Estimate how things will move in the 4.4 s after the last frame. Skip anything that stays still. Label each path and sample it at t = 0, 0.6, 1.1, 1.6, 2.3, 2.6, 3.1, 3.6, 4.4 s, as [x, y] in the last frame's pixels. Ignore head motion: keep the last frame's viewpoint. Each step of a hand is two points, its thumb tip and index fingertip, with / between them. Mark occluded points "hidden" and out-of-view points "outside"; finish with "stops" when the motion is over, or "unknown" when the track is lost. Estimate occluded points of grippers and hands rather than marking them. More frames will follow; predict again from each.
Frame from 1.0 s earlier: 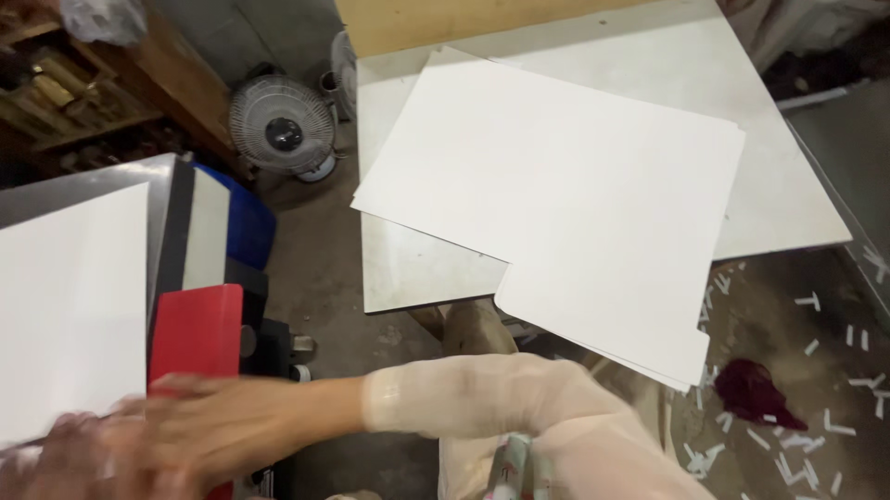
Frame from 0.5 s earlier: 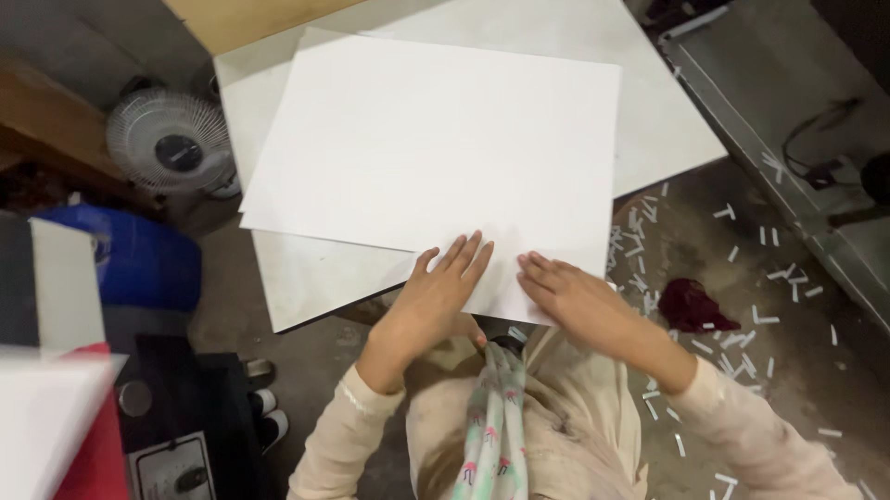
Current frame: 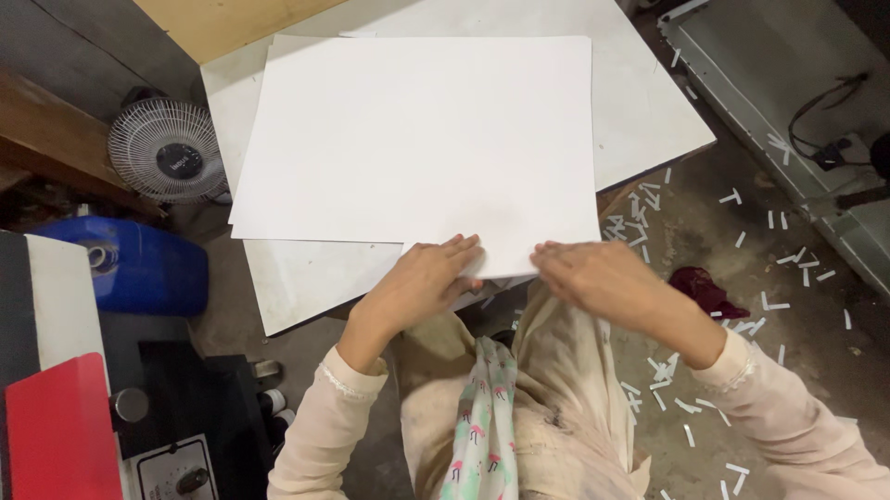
white die-cut folder sheet with printed Health Care flap: [424, 146] [423, 132] [415, 130] [550, 129] [540, 76] [540, 85] [540, 88] [536, 80] [544, 81]
left hand: [480, 291]/[484, 242] [472, 200]/[460, 187] [442, 190]/[419, 150] [427, 128]/[467, 152] [469, 254]/[464, 216] [456, 272]/[457, 230] [454, 280]/[461, 250] [478, 237]/[480, 226] [480, 244]/[487, 238]
right hand: [550, 281]/[542, 255] [554, 179]/[564, 181] [566, 176]/[587, 126] [628, 302]/[610, 295] [467, 246]/[467, 233] [468, 250]/[472, 237] [483, 257]/[477, 244] [504, 229]/[502, 211] [497, 228]/[493, 222]

